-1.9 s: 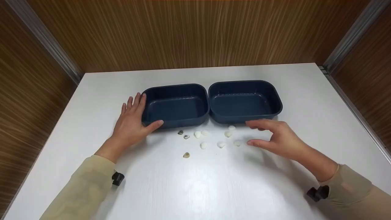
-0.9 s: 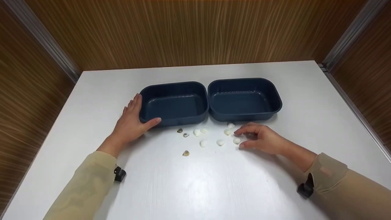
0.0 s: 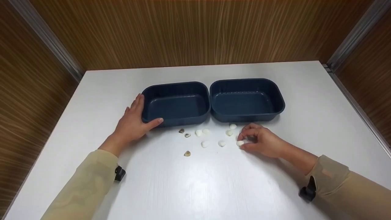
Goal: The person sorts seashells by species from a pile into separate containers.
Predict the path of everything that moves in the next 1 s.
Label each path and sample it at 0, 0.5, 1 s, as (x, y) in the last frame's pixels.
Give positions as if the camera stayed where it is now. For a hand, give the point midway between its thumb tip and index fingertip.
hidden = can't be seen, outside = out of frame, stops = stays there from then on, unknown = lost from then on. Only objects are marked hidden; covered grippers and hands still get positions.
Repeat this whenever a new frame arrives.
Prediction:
white seashell: (240, 143) (234, 133) (193, 101)
right hand: (242, 143) (238, 133) (197, 100)

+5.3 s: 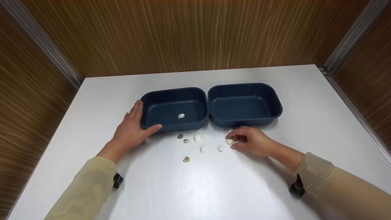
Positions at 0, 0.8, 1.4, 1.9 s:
white seashell: (229, 141) (231, 144) (232, 142) (222, 129)
right hand: (233, 142) (234, 143) (236, 142) (226, 129)

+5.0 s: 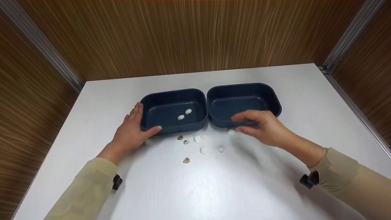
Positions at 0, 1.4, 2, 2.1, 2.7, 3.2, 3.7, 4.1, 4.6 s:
white seashell: (231, 131) (231, 133) (229, 140) (229, 141) (229, 141) (229, 144) stops
right hand: (238, 124) (238, 138) (236, 141) (236, 141) (233, 142) stops

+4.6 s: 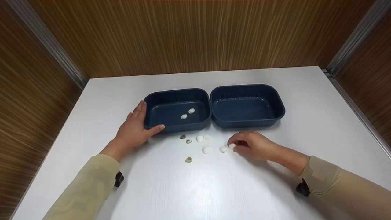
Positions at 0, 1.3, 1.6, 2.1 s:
white seashell: (232, 146) (234, 144) (225, 132) (192, 111)
right hand: (236, 145) (237, 143) (228, 132) (195, 111)

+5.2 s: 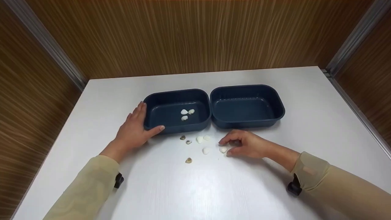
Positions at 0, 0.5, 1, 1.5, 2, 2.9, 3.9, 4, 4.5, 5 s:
white seashell: (223, 149) (223, 149) (223, 149) (223, 149) (225, 150) (225, 150) (221, 143) (220, 139) (205, 114) (197, 105)
right hand: (227, 148) (226, 149) (226, 150) (226, 150) (227, 151) (228, 150) (224, 143) (222, 139) (208, 115) (200, 105)

